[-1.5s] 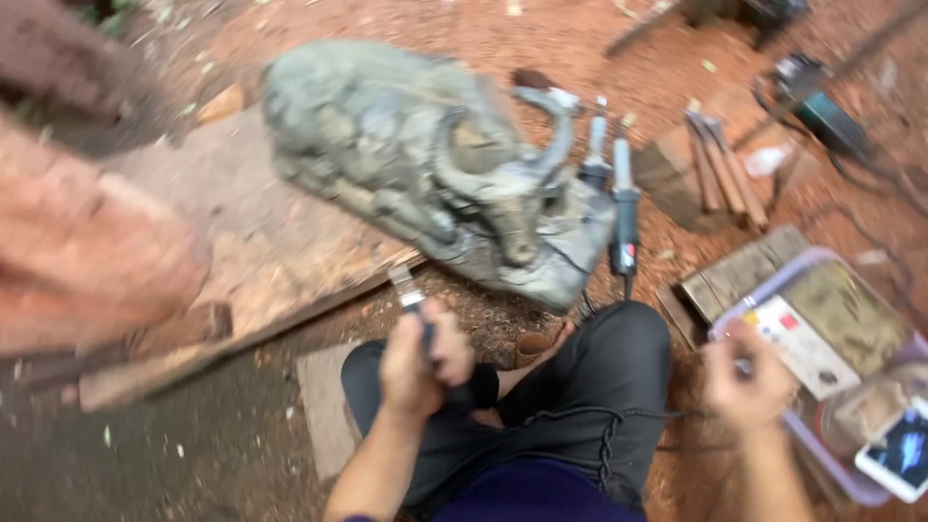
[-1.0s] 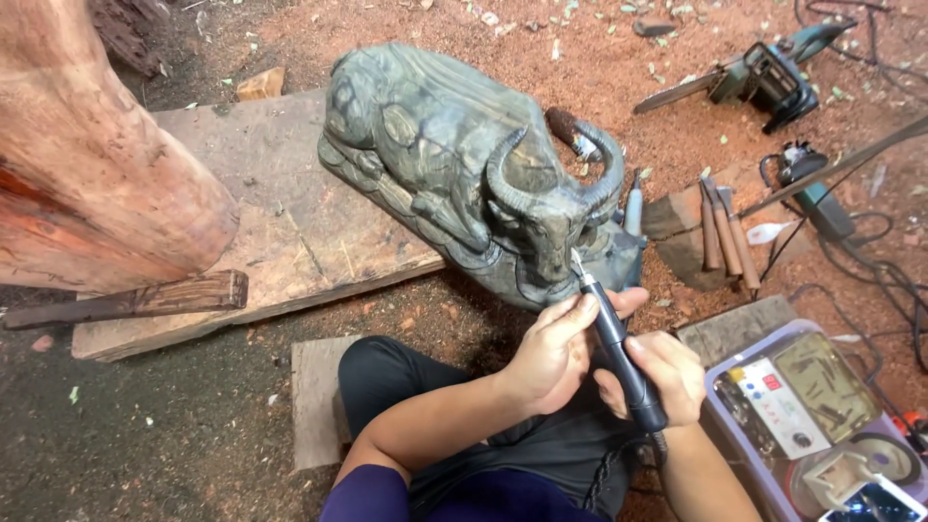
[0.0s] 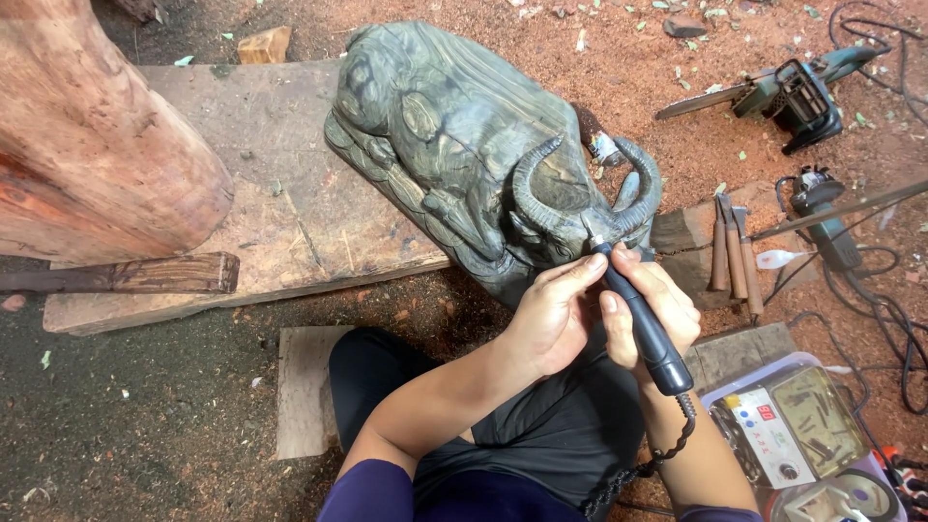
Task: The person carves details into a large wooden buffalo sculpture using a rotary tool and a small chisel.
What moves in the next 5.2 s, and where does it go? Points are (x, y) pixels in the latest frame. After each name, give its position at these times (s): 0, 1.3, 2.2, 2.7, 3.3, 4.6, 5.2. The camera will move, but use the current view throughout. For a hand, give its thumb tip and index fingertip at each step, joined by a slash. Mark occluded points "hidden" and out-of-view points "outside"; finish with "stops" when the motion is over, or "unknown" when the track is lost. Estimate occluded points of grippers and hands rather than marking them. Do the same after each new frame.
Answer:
black corded rotary carving tool: (642, 319) (613, 321) (618, 316) (612, 323) (605, 332) (416, 254) (420, 249)
left hand: (605, 251)/(624, 250) (592, 244)/(610, 251) (608, 241)/(628, 246) (595, 243)/(613, 244) (584, 256)/(619, 261) (381, 237)/(415, 230) (386, 226)/(419, 223)
right hand: (604, 293)/(615, 258) (578, 294)/(588, 260) (587, 290)/(601, 255) (573, 300)/(586, 261) (573, 310)/(592, 267) (677, 339)/(680, 341) (678, 343)/(682, 347)

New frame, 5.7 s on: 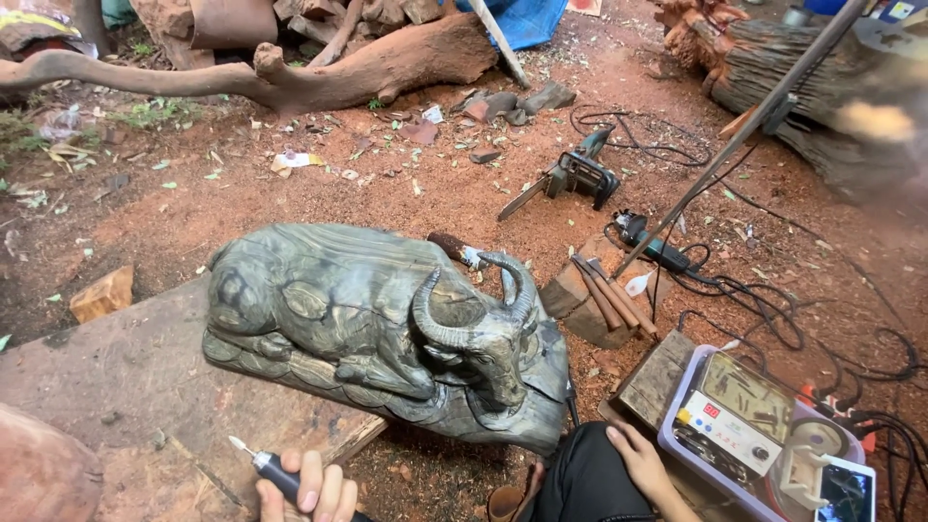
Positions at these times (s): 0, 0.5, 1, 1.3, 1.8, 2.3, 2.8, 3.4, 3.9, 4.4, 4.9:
black corded rotary carving tool: (302, 492) (310, 479) (528, 459) (523, 442) (517, 441) (530, 436) (527, 438) (520, 440) (519, 441) (518, 449) (528, 449)
left hand: (263, 485)/(295, 466) (268, 454)/(308, 429) (488, 408)/(513, 410) (485, 394)/(504, 372) (474, 391)/(506, 383) (491, 381)/(523, 376) (489, 382)/(525, 372) (483, 390)/(517, 377) (489, 392)/(519, 379) (484, 398)/(511, 392) (500, 395)/(528, 396)
right hand: (610, 428)/(607, 421) (605, 509)/(625, 511) (521, 511)/(519, 438) (502, 454)/(498, 410) (493, 447)/(485, 413) (505, 438)/(502, 404) (503, 440)/(497, 406) (497, 448)/(490, 412) (498, 450)/(495, 413) (493, 459)/(489, 425) (505, 455)/(502, 421)

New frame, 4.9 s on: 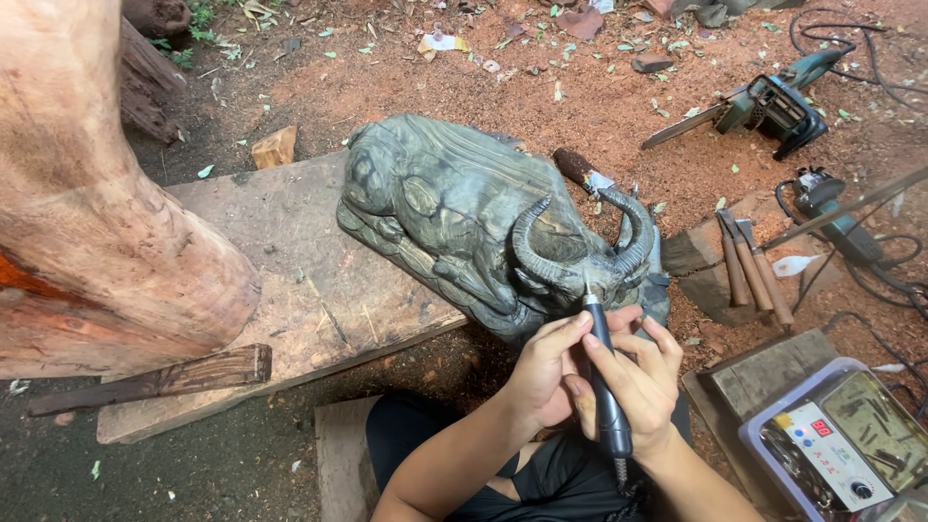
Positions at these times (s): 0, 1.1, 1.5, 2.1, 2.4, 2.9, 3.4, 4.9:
black corded rotary carving tool: (605, 377) (602, 379) (611, 374) (615, 364) (617, 365) (609, 361) (561, 389) (523, 371)
left hand: (591, 316)/(624, 327) (583, 320)/(616, 325) (596, 310)/(637, 314) (592, 300)/(634, 300) (602, 305)/(637, 314) (593, 298)/(633, 300) (560, 343)/(590, 356) (536, 317)/(564, 330)
right hand: (578, 373)/(586, 341) (575, 383)/(583, 345) (583, 374)/(593, 336) (581, 362)/(595, 321) (587, 362)/(602, 327) (580, 355)/(592, 319) (547, 432)/(574, 353) (511, 402)/(550, 326)

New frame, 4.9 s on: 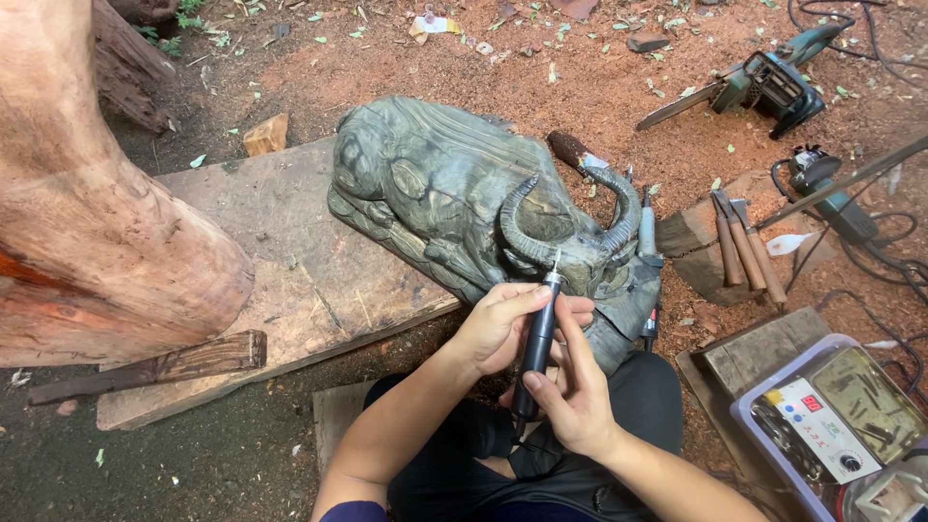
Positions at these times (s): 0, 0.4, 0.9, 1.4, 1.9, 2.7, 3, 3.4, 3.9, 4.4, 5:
black corded rotary carving tool: (538, 345) (539, 346) (531, 342) (530, 344) (528, 345) (529, 345) (532, 344) (536, 346) (542, 343) (561, 350) (565, 343)
left hand: (550, 291)/(578, 304) (561, 289)/(589, 305) (549, 287)/(578, 301) (550, 293)/(573, 309) (544, 297)/(565, 310) (545, 302)/(570, 313) (546, 307)/(569, 318) (548, 310)/(574, 321) (551, 309)/(572, 319) (562, 319)/(581, 321) (567, 298)/(585, 306)
right hand: (528, 375)/(564, 300) (532, 376)/(574, 299) (522, 375)/(562, 296) (517, 378)/(564, 300) (514, 378)/(557, 302) (517, 379)/(556, 310) (517, 381)/(558, 310) (522, 382)/(559, 314) (526, 381)/(560, 309) (551, 394)/(574, 322) (558, 375)/(581, 302)

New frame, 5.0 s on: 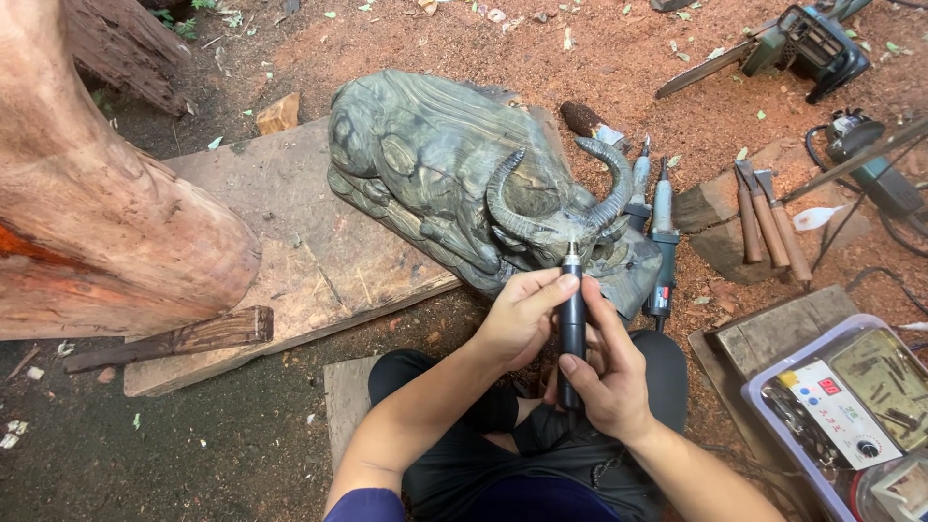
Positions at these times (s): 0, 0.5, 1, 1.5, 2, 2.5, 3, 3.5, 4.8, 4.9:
black corded rotary carving tool: (571, 326) (565, 331) (580, 324) (605, 337) (603, 339) (601, 336) (604, 338) (599, 330) (532, 339) (532, 337)
left hand: (574, 280)/(593, 288) (561, 312)/(585, 312) (577, 306)/(605, 309) (585, 324)/(603, 308) (586, 326)/(603, 310) (583, 315)/(598, 309) (585, 315)/(600, 308) (584, 317)/(595, 311) (535, 327)/(535, 312) (534, 325)/(537, 312)
right hand: (562, 358)/(588, 283) (568, 362)/(569, 303) (580, 358)/(586, 300) (600, 354)/(601, 309) (603, 354)/(597, 311) (601, 352)/(586, 309) (604, 351)/(591, 312) (597, 348)/(592, 306) (521, 352)/(561, 309) (518, 349)/(560, 307)

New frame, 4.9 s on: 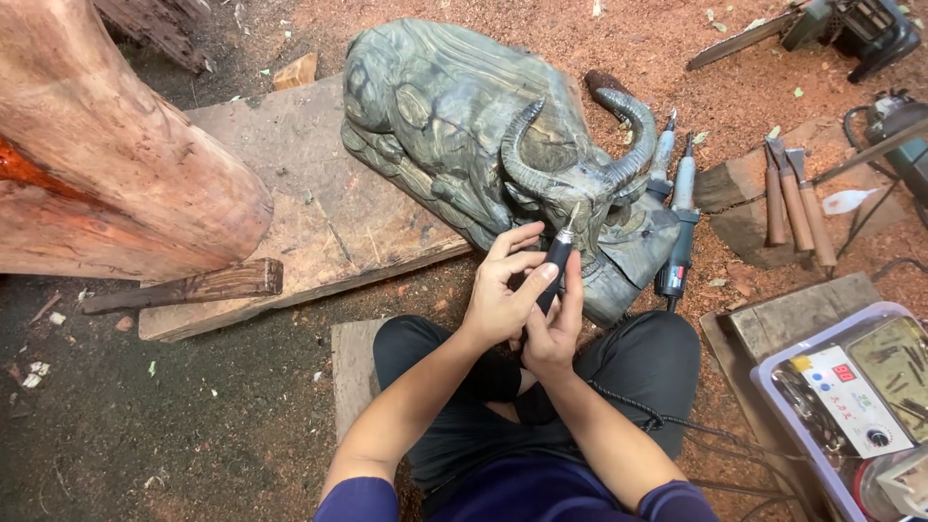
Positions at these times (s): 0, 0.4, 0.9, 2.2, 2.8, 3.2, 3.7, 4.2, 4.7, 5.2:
black corded rotary carving tool: (548, 284) (549, 282) (550, 278) (552, 285) (556, 294) (568, 314) (579, 310) stops
left hand: (551, 269)/(555, 257) (554, 269)/(557, 256) (554, 263)/(557, 251) (561, 272)/(563, 262) (562, 282)/(563, 275) (571, 302)/(579, 291) (580, 296)/(586, 286) stops
right hand: (532, 298)/(578, 258) (531, 293)/(584, 258) (530, 288)/(587, 253) (528, 297)/(584, 259) (539, 314)/(586, 278) (551, 335)/(593, 290) (567, 332)/(599, 284) (569, 334)/(598, 284) stops

